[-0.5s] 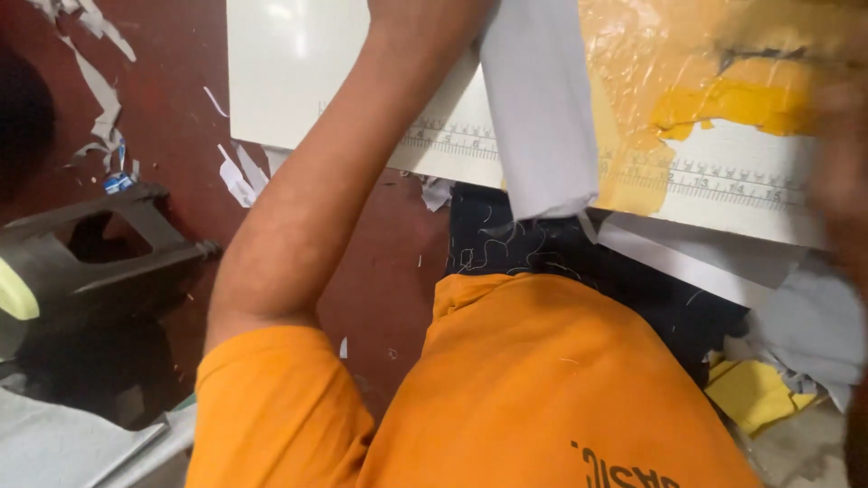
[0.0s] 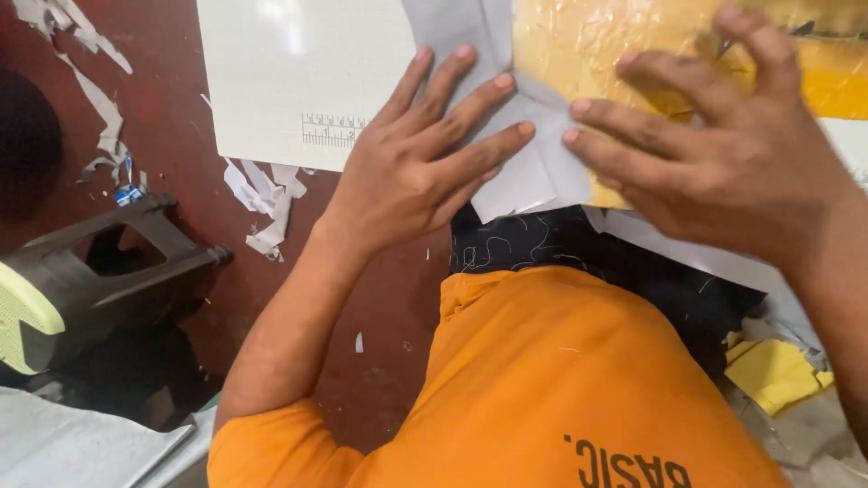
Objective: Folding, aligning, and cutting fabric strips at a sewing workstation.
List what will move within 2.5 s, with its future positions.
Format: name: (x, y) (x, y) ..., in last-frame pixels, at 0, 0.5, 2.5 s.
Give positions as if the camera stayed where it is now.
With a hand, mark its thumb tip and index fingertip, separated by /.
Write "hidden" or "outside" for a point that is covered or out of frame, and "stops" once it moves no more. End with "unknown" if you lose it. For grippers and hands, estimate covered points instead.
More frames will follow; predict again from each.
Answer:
light grey fabric piece: (502, 102) (543, 62) (495, 78)
left hand: (507, 158)/(537, 120) (543, 176)/(531, 133) (591, 158)/(642, 86)
right hand: (592, 154)/(570, 131) (615, 125)/(604, 103) (759, 211)/(743, 186)

